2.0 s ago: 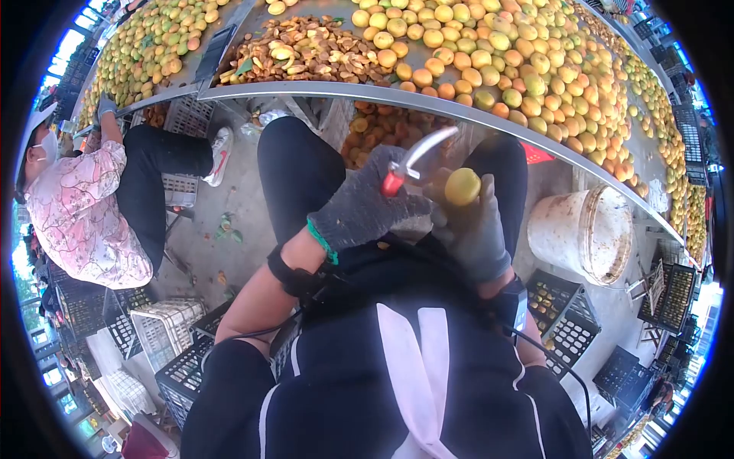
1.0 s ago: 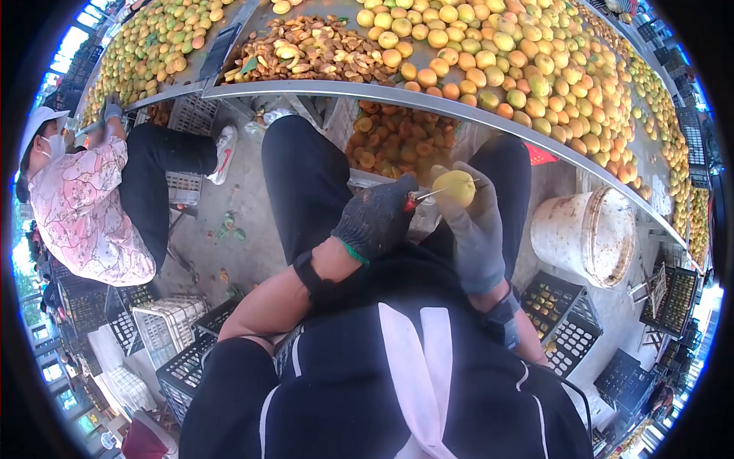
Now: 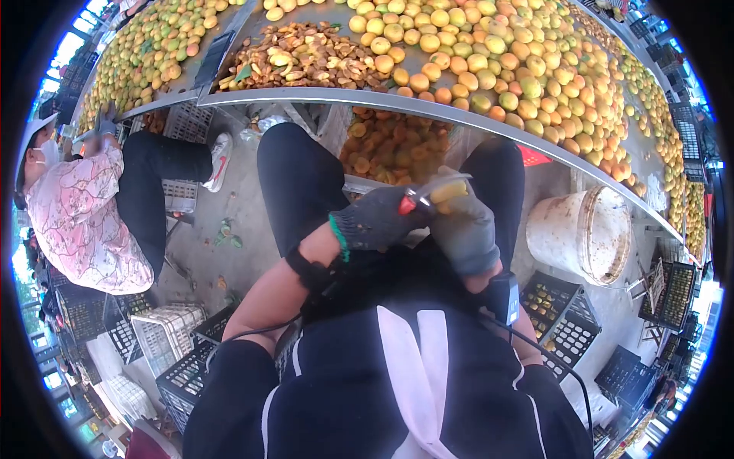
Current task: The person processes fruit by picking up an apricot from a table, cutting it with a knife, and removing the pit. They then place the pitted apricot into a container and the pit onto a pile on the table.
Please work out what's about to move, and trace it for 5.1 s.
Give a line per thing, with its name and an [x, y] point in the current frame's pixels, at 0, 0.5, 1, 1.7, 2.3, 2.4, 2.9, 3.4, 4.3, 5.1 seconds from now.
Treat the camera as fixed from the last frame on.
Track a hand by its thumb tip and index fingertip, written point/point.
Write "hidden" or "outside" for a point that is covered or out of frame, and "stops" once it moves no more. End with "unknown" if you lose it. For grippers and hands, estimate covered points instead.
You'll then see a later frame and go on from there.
curved knife with red handle: [414, 199] [354, 143] [374, 153] [366, 163] [364, 168] [356, 157] [367, 127] [365, 117] [373, 140] [394, 138]
yellow apricot: [448, 194] [422, 158] [428, 171] [454, 170] [448, 82] [443, 98] [410, 233] [422, 225] [426, 227] [429, 234]
left hand: [427, 218]/[422, 208] [383, 163]/[380, 160] [397, 172]/[393, 174] [392, 182]/[387, 192] [391, 185]/[386, 192] [388, 176]/[384, 181] [405, 139]/[405, 146] [399, 119]/[426, 124] [394, 121]/[411, 133] [427, 139]/[425, 135]
right hand: [461, 198]/[451, 166] [437, 146]/[423, 150] [432, 163]/[423, 143] [437, 184]/[443, 152] [452, 65]/[440, 66] [454, 77]/[436, 77] [412, 205]/[385, 214] [419, 202]/[403, 203] [428, 227]/[412, 202] [423, 225]/[418, 215]

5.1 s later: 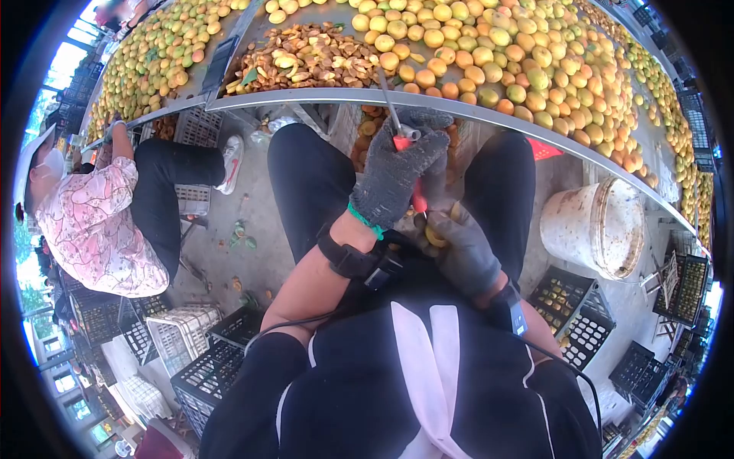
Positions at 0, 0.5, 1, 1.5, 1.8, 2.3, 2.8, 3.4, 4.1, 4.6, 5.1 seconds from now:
curved knife with red handle: [399, 135] [372, 133] [390, 146] [382, 144] [386, 146] [392, 156] [393, 148] [303, 121] [316, 127] [341, 127] [362, 132]
yellow apricot: [438, 231] [438, 220] [435, 225] [431, 229] [421, 240] [421, 242] [434, 228] [422, 104] hidden hidden hidden
orange apricot: [436, 68] [436, 68] [436, 68] [436, 68] [436, 68] [436, 68] [436, 68] [436, 68] [436, 68] [444, 51] [468, 111]
left hand: [432, 136]/[431, 132] [398, 114]/[410, 133] [437, 151]/[436, 152] [411, 134]/[418, 147] [412, 143]/[416, 163] [425, 153]/[425, 167] [425, 140]/[430, 154] [317, 107]/[326, 120] [329, 118]/[336, 130] [360, 120]/[361, 131] [384, 133]/[380, 140]
right hand: [432, 222]/[427, 212] [425, 230]/[421, 211] [425, 233]/[421, 213] [423, 236]/[420, 212] [411, 248]/[409, 225] [406, 256]/[409, 222] [416, 235]/[419, 215] [421, 79]/[409, 94] [426, 141]/[418, 140] [447, 56]/[436, 44] [453, 92]/[445, 92]

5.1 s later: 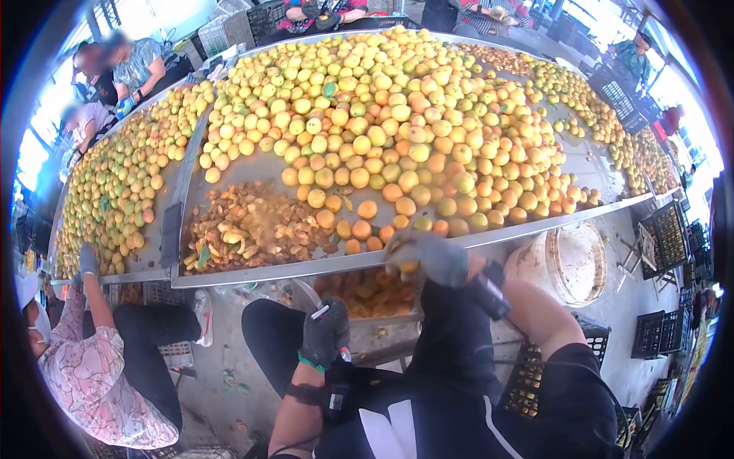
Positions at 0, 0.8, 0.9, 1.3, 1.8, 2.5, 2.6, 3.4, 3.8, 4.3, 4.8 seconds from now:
curved knife with red handle: [322, 310] [429, 352] [435, 358] [428, 335] [423, 348] [432, 363] [437, 363] [411, 370] [393, 372] [384, 363] [398, 370]
orange apricot: [407, 264] [447, 338] [449, 343] [450, 346] [460, 348] [459, 361] [457, 360] [447, 364] [429, 372] [454, 324] [443, 337]
left hand: [341, 306]/[339, 311] [412, 366]/[430, 362] [423, 368]/[441, 366] [425, 350]/[417, 330] [436, 371]/[426, 349] [427, 375]/[427, 355] [429, 374]/[430, 355] [439, 377]/[431, 357] [416, 382]/[413, 360] [396, 373]/[397, 355] [388, 380]/[388, 366]
right hand: [390, 261]/[383, 255] [458, 324]/[438, 334] [459, 335]/[440, 343] [442, 362]/[433, 336] [446, 372]/[450, 344] [449, 387]/[444, 352] [446, 384]/[447, 353] [451, 389]/[448, 361] [430, 395]/[420, 364] [450, 349]/[446, 315] [434, 362]/[435, 330]

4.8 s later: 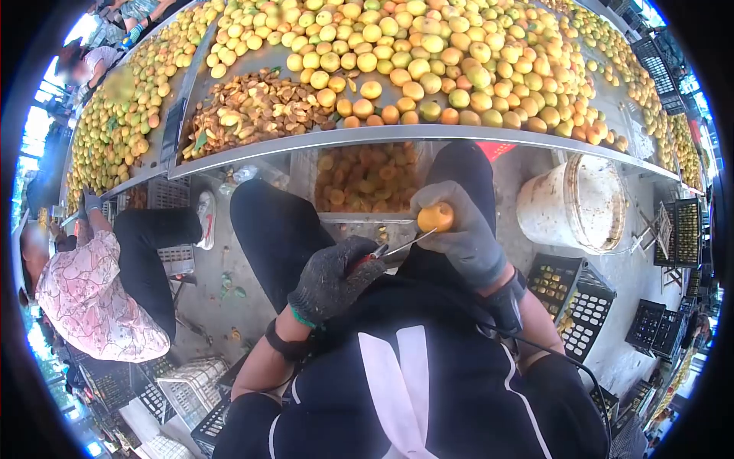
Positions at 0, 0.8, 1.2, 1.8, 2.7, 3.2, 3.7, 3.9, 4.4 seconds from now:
curved knife with red handle: [380, 255] [379, 258] [386, 264] [381, 243] [374, 244] [375, 245] [376, 239] [382, 231] [392, 225]
orange apricot: [435, 218] [423, 237] [423, 242] [405, 219] [409, 220] [407, 222] [400, 222] [404, 216] [409, 210]
left hand: [367, 265]/[370, 248] [388, 270]/[383, 253] [383, 271]/[383, 259] [391, 258]/[390, 242] [382, 251]/[374, 241] [375, 253]/[375, 240] [379, 244]/[380, 230] [382, 240]/[380, 230] [392, 236]/[387, 222]
right hand: [421, 245]/[425, 201] [405, 265]/[409, 231] [403, 270]/[405, 207] [394, 242]/[403, 187] [399, 243]/[406, 195] [397, 242]/[405, 198] [393, 238]/[393, 195] [395, 235]/[398, 189] [417, 214]/[396, 189]

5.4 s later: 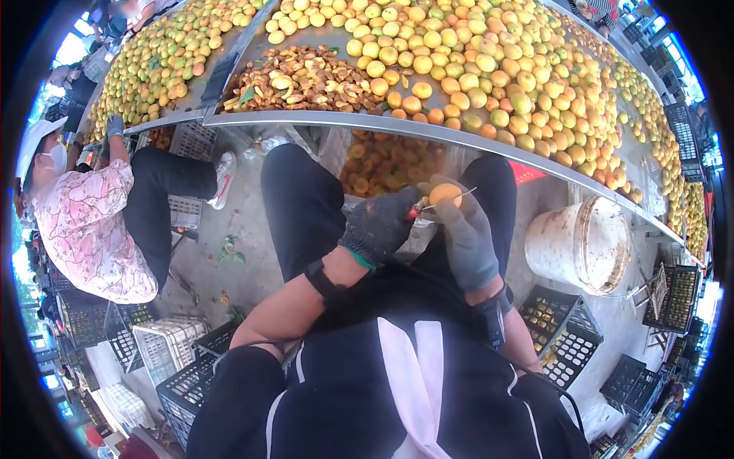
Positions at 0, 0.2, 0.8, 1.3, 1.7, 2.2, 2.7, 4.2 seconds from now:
curved knife with red handle: [419, 210] [420, 207] [413, 219] [394, 190] [402, 178] [386, 147] [368, 161] [361, 155]
orange apricot: [445, 196] [444, 195] [433, 203] [420, 173] [418, 196] [415, 223] [414, 264] [428, 238]
left hand: [413, 216]/[415, 196] [417, 214]/[417, 195] [425, 241]/[422, 240] [408, 211]/[405, 213] [418, 200]/[413, 202] [405, 159]/[403, 167] [373, 168]/[377, 174] [394, 142]/[402, 149]
right hand: [448, 201]/[437, 178] [445, 199]/[435, 176] [438, 207]/[428, 183] [424, 166]/[421, 167] [413, 191]/[408, 179] [407, 217]/[408, 187] [406, 241]/[386, 240] [429, 236]/[415, 214]

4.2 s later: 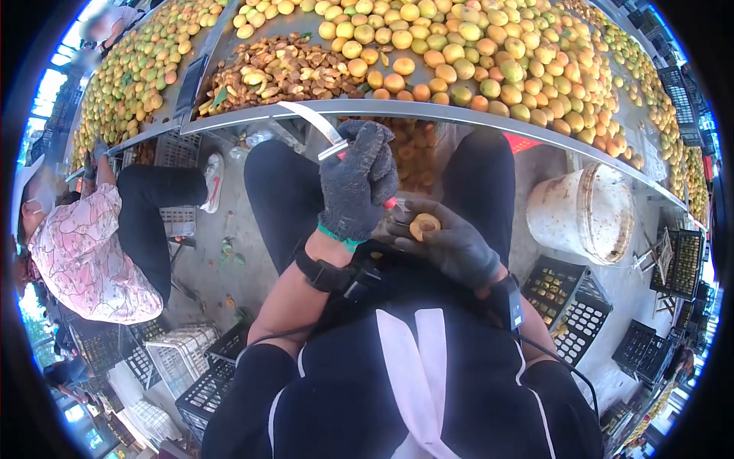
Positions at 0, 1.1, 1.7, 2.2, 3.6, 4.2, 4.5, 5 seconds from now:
curved knife with red handle: [338, 148] [349, 158] [359, 142] [225, 111] [291, 151] [318, 143] [328, 145] [340, 148]
orange apricot: [424, 227] [406, 232] [398, 233] [368, 124] hidden hidden hidden hidden
yellow-orange apricot: hidden hidden hidden hidden hidden hidden [469, 25] [484, 39]
left hand: [374, 130]/[383, 136] [382, 146]/[387, 148] [396, 136]/[395, 143] [245, 79]/[245, 107] [312, 142]/[312, 152] [342, 140]/[340, 144] [351, 144]/[347, 147] [364, 151]/[360, 157]
right hand: [424, 225]/[408, 202] [398, 240]/[392, 216] [391, 230]/[387, 225] [368, 90]/[355, 118] [505, 72]/[511, 59] [508, 88]/[505, 74] [469, 33]/[464, 14] [476, 56]/[489, 26]

